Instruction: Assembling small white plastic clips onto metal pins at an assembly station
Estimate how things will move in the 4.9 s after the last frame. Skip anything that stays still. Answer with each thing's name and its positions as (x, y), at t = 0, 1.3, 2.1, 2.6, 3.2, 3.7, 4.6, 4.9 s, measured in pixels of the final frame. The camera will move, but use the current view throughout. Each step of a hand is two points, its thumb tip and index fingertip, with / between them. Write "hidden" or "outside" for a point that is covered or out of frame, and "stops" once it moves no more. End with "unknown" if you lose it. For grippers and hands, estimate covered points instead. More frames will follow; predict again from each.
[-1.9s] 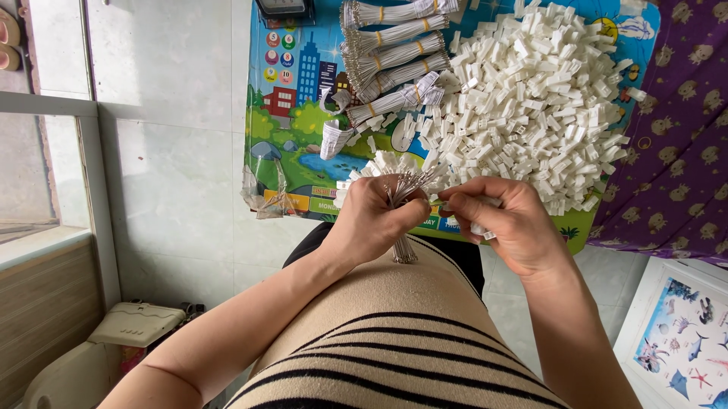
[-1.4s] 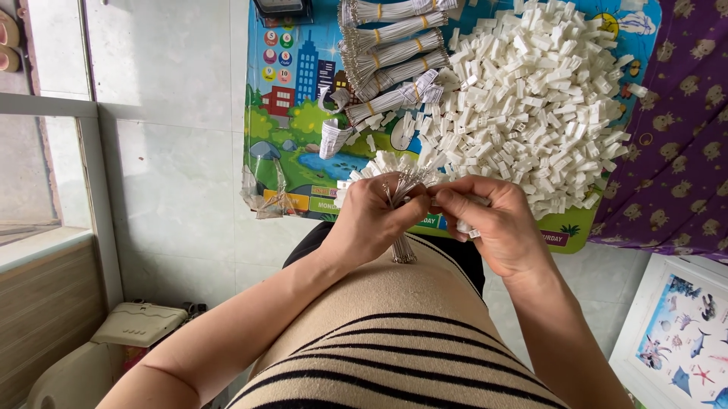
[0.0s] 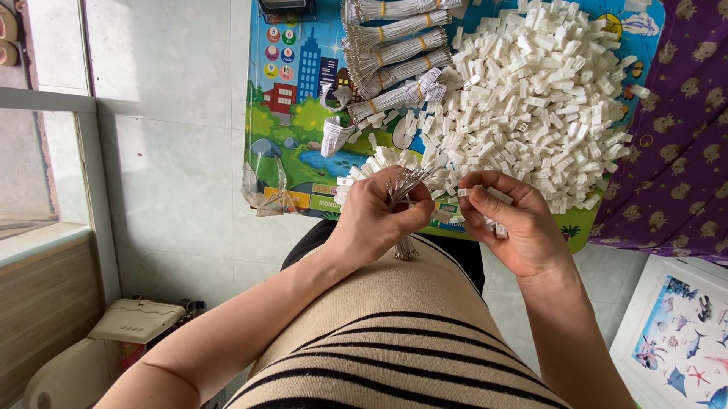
handful of white plastic clips: (493, 214) (487, 212) (475, 210) (510, 205) (485, 229) (480, 231) (481, 229) (510, 203)
left hand: (432, 209)/(423, 213) (426, 204)/(417, 216) (426, 210)/(411, 228) (431, 191)/(425, 207) (432, 196)/(429, 209) (428, 204)/(417, 210) (440, 196)/(426, 200) (428, 191)/(413, 205)
right hand: (473, 192)/(464, 182) (458, 200)/(449, 183) (440, 217)/(439, 200) (513, 185)/(485, 152) (473, 182)/(460, 198) (466, 183)/(447, 199) (481, 168)/(462, 207) (507, 182)/(495, 157)

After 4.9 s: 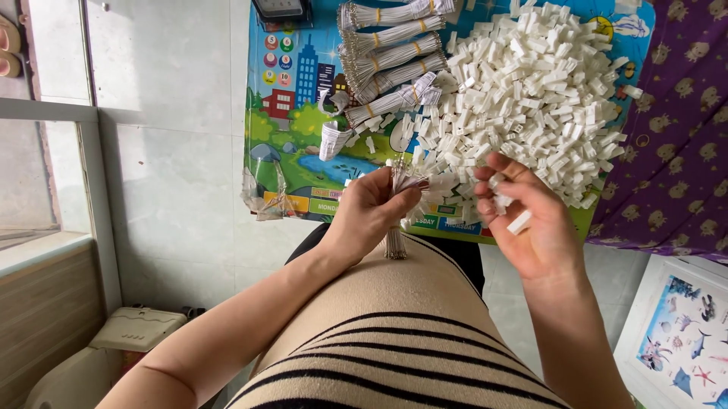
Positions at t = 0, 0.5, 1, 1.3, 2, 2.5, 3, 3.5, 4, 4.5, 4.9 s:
handful of white plastic clips: (506, 202) (475, 200) (476, 219) (478, 220) (464, 224) (460, 225) (488, 200) (464, 205) (463, 204) (476, 192) (473, 210)
left hand: (425, 192)/(410, 206) (428, 197)/(408, 216) (418, 193)/(406, 208) (422, 194)/(409, 210) (413, 187)/(402, 207) (416, 186)/(406, 203) (418, 183)/(416, 196) (420, 194)/(417, 200) (425, 197)/(412, 208) (424, 197)/(416, 206) (432, 186)/(431, 189)
right hand: (502, 182)/(490, 158) (442, 186)/(441, 177) (456, 191)/(454, 176) (458, 191)/(458, 176) (439, 185)/(443, 177) (437, 186)/(441, 178) (495, 178)/(491, 160) (464, 179)/(448, 167) (461, 188)/(451, 178) (447, 194)/(455, 176) (460, 181)/(469, 179)

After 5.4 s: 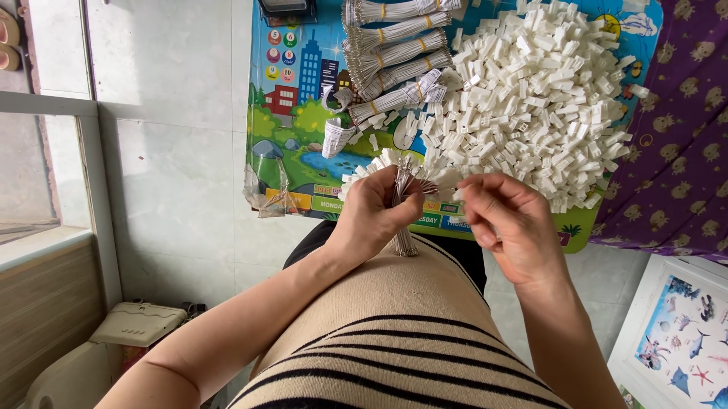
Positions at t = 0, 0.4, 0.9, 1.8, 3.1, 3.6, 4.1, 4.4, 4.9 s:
handful of white plastic clips: (475, 211) (485, 213) (477, 206) hidden (476, 203) (459, 196) hidden hidden hidden
left hand: (420, 200)/(414, 203) (421, 203)/(418, 206) (431, 206)/(416, 212) (436, 207)/(414, 220) (432, 204)/(414, 217) (440, 205)/(425, 215) (436, 187)/(430, 202) (439, 193)/(431, 201) (428, 200)/(422, 211)
right hand: (470, 187)/(466, 185) (474, 192)/(474, 178) (466, 185)/(463, 174) (450, 192)/(446, 191) (479, 181)/(475, 181) (466, 183)/(466, 186) (453, 181)/(453, 187) (455, 176)/(455, 182) (440, 190)/(442, 194)

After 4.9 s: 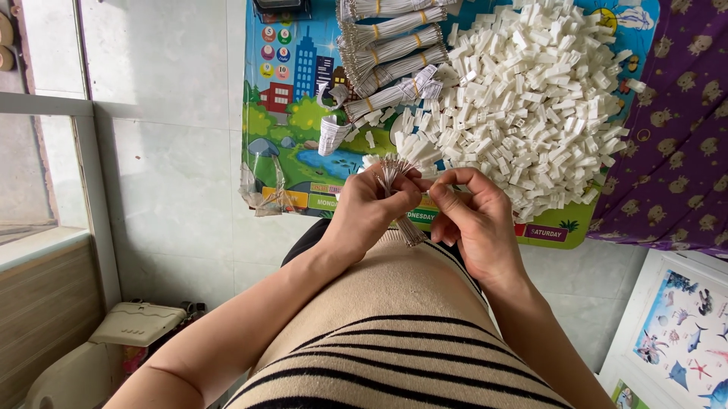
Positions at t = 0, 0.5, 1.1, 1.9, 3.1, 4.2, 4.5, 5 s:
bundle of white wires with metal pins: (397, 182) (400, 185) (398, 171) (391, 174) (393, 182) (399, 173) (413, 168) (420, 166)
left hand: (425, 197)/(419, 208) (426, 202)/(423, 207) (406, 172)/(414, 179) (408, 177)/(407, 184) (419, 184)/(413, 188) (389, 168)/(393, 166) (396, 159)/(400, 157) (407, 163)/(411, 154)
right hand: (438, 187)/(440, 190) (440, 190)/(441, 193) (447, 176)/(445, 183) (450, 191)/(444, 163) (445, 171)/(443, 176) (572, 161)/(575, 148) (577, 151)/(626, 131) (573, 126)/(576, 129)

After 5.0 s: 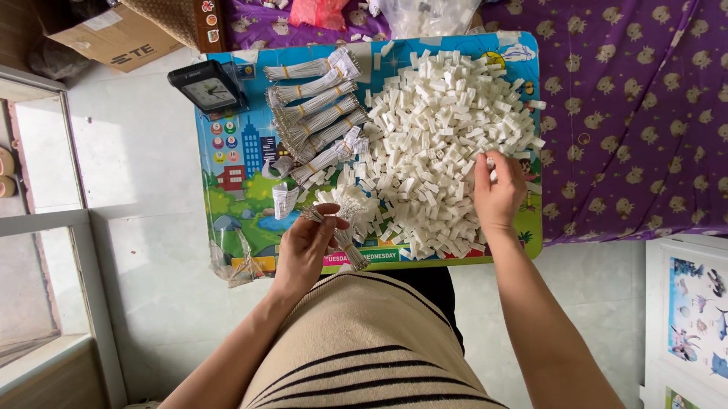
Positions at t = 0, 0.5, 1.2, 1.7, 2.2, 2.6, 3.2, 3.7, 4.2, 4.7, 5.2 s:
bundle of white wires with metal pins: (345, 219) (319, 234) (306, 232) (317, 228) (315, 228) (315, 227) (324, 226) (319, 226) (316, 228) (319, 227) (320, 224)
handful of white plastic clips: (491, 173) (415, 192) (376, 220) (367, 229) (371, 229) (366, 232) (392, 217) (378, 229) (373, 230) (370, 233) (356, 237)
left hand: (331, 220)/(336, 210) (325, 231)/(327, 237) (325, 228)/(327, 232) (330, 224)/(330, 243) (326, 224)/(330, 240) (328, 224)/(334, 237) (324, 218)/(336, 209) (335, 231)/(335, 234) stops
right hand: (479, 155)/(483, 157) (426, 161)/(409, 156) (364, 196)/(352, 192) (358, 197)/(353, 203) (360, 200)/(357, 203) (349, 205)/(348, 209) (393, 195)/(379, 188) (359, 210)/(352, 204) (357, 199)/(350, 203) (350, 196)/(362, 215) (336, 194)/(349, 217)

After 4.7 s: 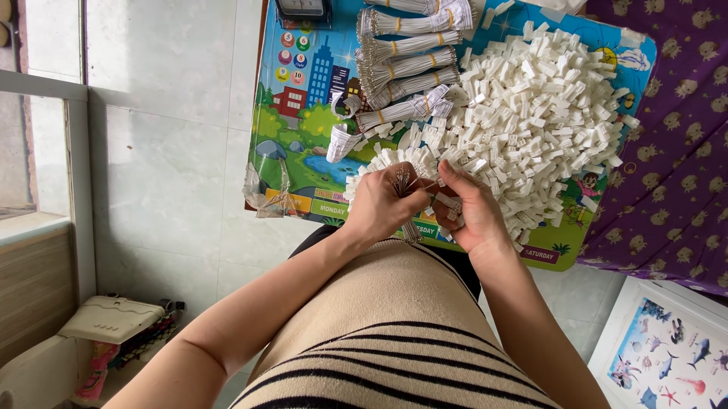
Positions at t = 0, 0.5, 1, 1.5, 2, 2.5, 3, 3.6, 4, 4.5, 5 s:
handful of white plastic clips: (450, 204) (440, 206) (433, 203) (437, 198) (462, 191) (454, 190) (454, 192) (454, 191) (448, 196) (472, 188) (457, 195)
left hand: (424, 189)/(418, 199) (421, 185)/(417, 196) (426, 180)/(416, 194) (420, 176)/(420, 188) (418, 176)/(418, 182) (425, 183)/(424, 190) (418, 181)/(420, 194) (416, 179)/(417, 193) (416, 180)/(420, 191) (417, 176)/(426, 173) (423, 189)/(419, 189)
right hand: (443, 160)/(447, 184) (435, 154)/(438, 182) (428, 160)/(427, 180) (434, 152)/(431, 173) (461, 176)/(452, 163) (450, 162)/(440, 157) (450, 167)/(442, 152) (446, 169)/(445, 161) (438, 172)/(437, 165) (483, 168)/(473, 152) (450, 174)/(442, 167)

